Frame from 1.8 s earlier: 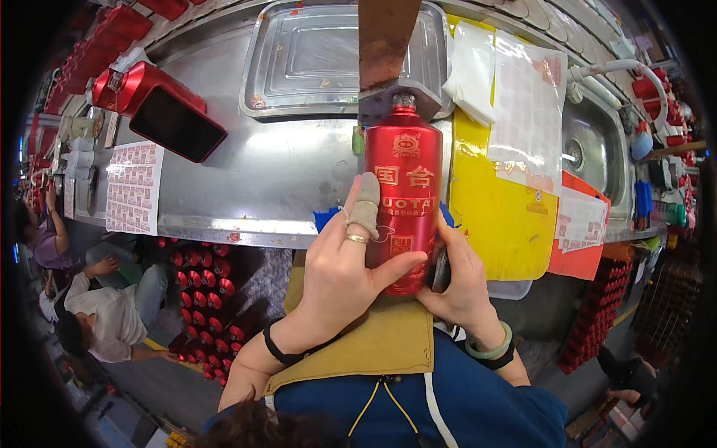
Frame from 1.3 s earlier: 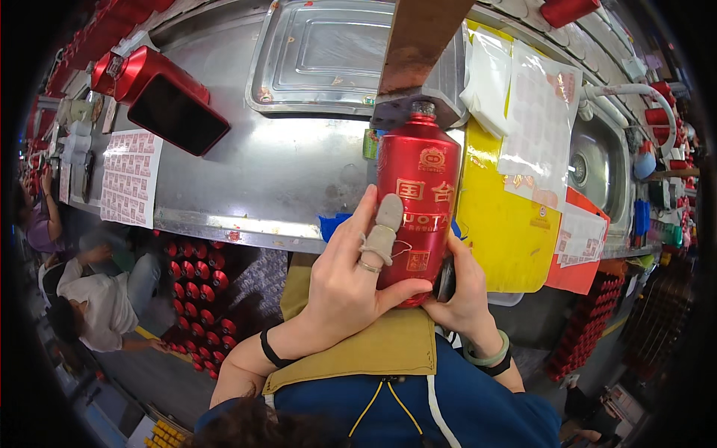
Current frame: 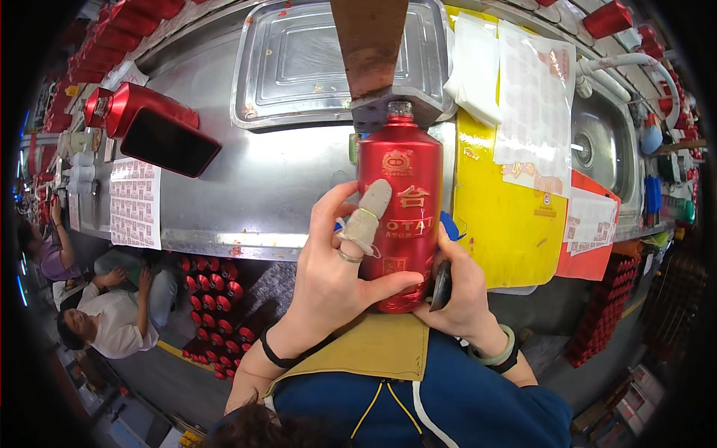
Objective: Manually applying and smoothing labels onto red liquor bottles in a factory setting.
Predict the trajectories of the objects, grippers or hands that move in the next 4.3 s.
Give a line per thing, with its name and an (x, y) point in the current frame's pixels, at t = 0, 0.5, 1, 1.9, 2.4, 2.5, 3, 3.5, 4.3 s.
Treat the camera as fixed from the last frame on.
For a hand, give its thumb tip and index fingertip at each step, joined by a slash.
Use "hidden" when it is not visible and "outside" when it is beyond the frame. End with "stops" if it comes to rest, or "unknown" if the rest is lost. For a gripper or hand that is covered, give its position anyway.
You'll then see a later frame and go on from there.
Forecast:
red liquor bottle with gold label: (399, 207) (397, 205) (398, 207) (408, 205) (429, 208) (451, 218) (279, 364) (249, 286) (256, 252)
dark flat scraper card: (441, 284) (440, 284) (440, 281) (443, 285) hidden hidden hidden (348, 253) (329, 273)
left hand: (412, 274)/(375, 202) (405, 259)/(402, 200) (412, 256)/(386, 205) (431, 265)/(391, 188) (405, 139)/(412, 120) (416, 139)/(420, 138) (207, 318)/(208, 292) (256, 292)/(255, 285) (270, 262)/(260, 253)
right hand: (406, 290)/(438, 225) (403, 292)/(436, 226) (402, 289)/(439, 222) (407, 289)/(444, 223) (417, 276)/(468, 188) (442, 291)/(493, 201) (279, 267)/(270, 188) (348, 252)/(319, 215) (341, 270)/(309, 236)

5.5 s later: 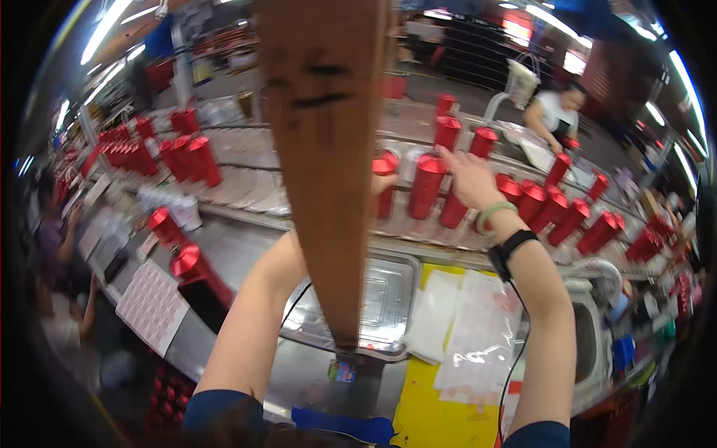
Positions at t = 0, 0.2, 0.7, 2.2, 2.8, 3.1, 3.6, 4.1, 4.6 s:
red liquor bottle: (205, 161) (205, 161) (205, 161) (205, 161) (336, 173) (373, 182) (414, 388) outside (354, 427)
red liquor bottle: (383, 183) (354, 208) (298, 277) (294, 283) stops
red liquor bottle: (426, 186) (473, 207) (479, 202) (353, 287) stops
red liquor bottle: (455, 205) (499, 219) (498, 209) (405, 290) stops
red liquor bottle: (188, 159) (188, 159) (188, 159) (268, 167) (323, 168) (347, 189) (347, 221) (314, 256) (314, 256)
left hand: (396, 177)/(374, 151) (377, 213)/(358, 176) (321, 278)/(306, 234) (292, 131)/(267, 125) (338, 156)/(311, 128) (363, 186)/(353, 147) (342, 250)/(349, 205) (341, 412)/(343, 338) (363, 411)/(365, 388)
right hand: (456, 179)/(442, 148) (482, 179)/(467, 153) (492, 172)/(489, 166) (345, 163)/(340, 157) (353, 174)/(359, 143) (408, 180)/(415, 152) (565, 285)/(584, 229) outside/(453, 442) (374, 411)/(389, 383)

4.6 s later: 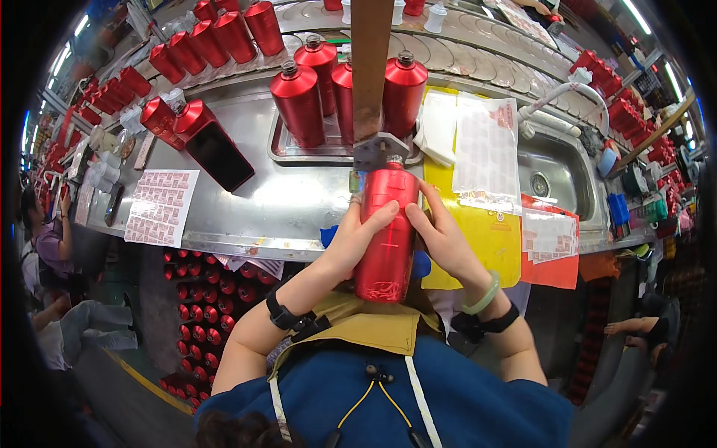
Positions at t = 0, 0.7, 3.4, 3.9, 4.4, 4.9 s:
red liquor bottle: (387, 232) (374, 217) (334, 202) (357, 220) stops
left hand: (393, 207)/(387, 197) (395, 232)/(362, 181) (370, 211)/(336, 165) (384, 225)/(353, 176) (383, 226)/(349, 176) (382, 230)/(347, 177)
right hand: (402, 213)/(408, 189) (484, 148)/(480, 128) (537, 134)/(529, 122) (479, 164)/(471, 156) (506, 179)/(519, 185) (518, 176)/(527, 178)

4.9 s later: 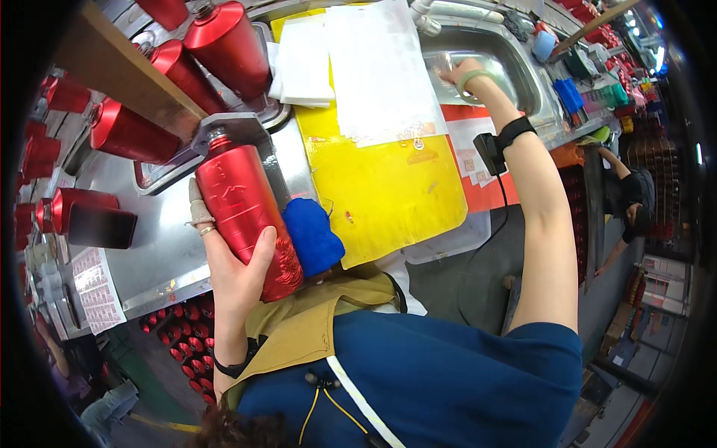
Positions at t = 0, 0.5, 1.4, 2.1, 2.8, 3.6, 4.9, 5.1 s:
gold lettering decal: (445, 76) (431, 51) (240, 197) (277, 179) (245, 193) stops
left hand: (265, 228)/(204, 183) (282, 229)/(214, 177) (272, 235)/(215, 179) (282, 245)/(215, 184) (250, 214)/(216, 166) unknown
right hand: (437, 81)/(450, 81) (438, 60)/(440, 54) (304, 126)/(286, 122) (274, 147)/(259, 147) (233, 139)/(227, 128) (229, 158)/(245, 141) (230, 170)/(253, 137) (238, 164)/(254, 137)

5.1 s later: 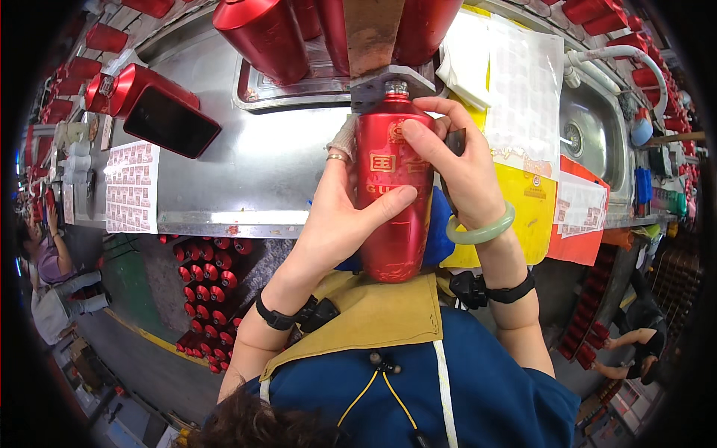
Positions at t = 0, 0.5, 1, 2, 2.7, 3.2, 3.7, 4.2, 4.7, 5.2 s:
dark flat scraper card: (455, 142) (458, 191) (454, 175) (453, 172) (457, 159) (454, 159) (453, 155) (457, 156) (462, 106) (429, 126)
left hand: (412, 188)/(374, 123) (402, 180)/(369, 120) (363, 146)/(363, 118) (380, 152)/(361, 116) (388, 138)/(369, 102) (387, 136)/(371, 102) (381, 128)/(375, 103) (383, 129)/(373, 100) (367, 125)/(376, 105) (357, 137)/(380, 122)
right hand: (406, 130)/(417, 108) (434, 143)/(425, 118) (419, 153)/(424, 121) (403, 158)/(426, 120) (406, 143)/(419, 115) (399, 149)/(419, 116) (400, 141)/(417, 115) (422, 125)/(416, 115) (467, 113)/(469, 77) (452, 107)/(436, 86)

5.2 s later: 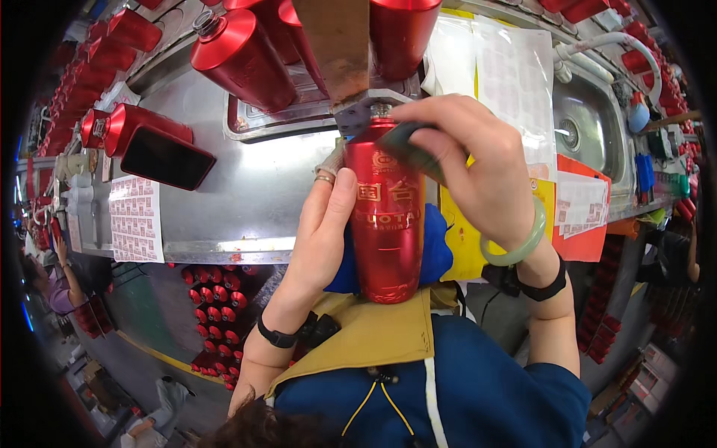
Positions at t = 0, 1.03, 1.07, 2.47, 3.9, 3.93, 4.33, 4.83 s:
dark flat scraper card: (412, 150) (432, 192) (425, 197) (462, 196) (443, 209) (444, 209) (446, 220) (449, 222)
gold lettering decal: (384, 193) (390, 195) (390, 195) (396, 185) (381, 190) (382, 190) (376, 185) (370, 183)
left hand: (342, 167)/(366, 146) (339, 180)/(350, 149) (337, 181)/(348, 148) (369, 203)/(352, 151) (402, 278)/(364, 216) (407, 284)/(369, 221) (415, 279)/(401, 210) (413, 267)/(398, 204)
right hand: (434, 128)/(415, 108) (441, 185)/(445, 143) (441, 183)/(444, 146) (455, 172)/(448, 143) (417, 197)/(416, 161) (421, 194)/(416, 162) (460, 176)/(419, 156) (463, 173)/(421, 154)

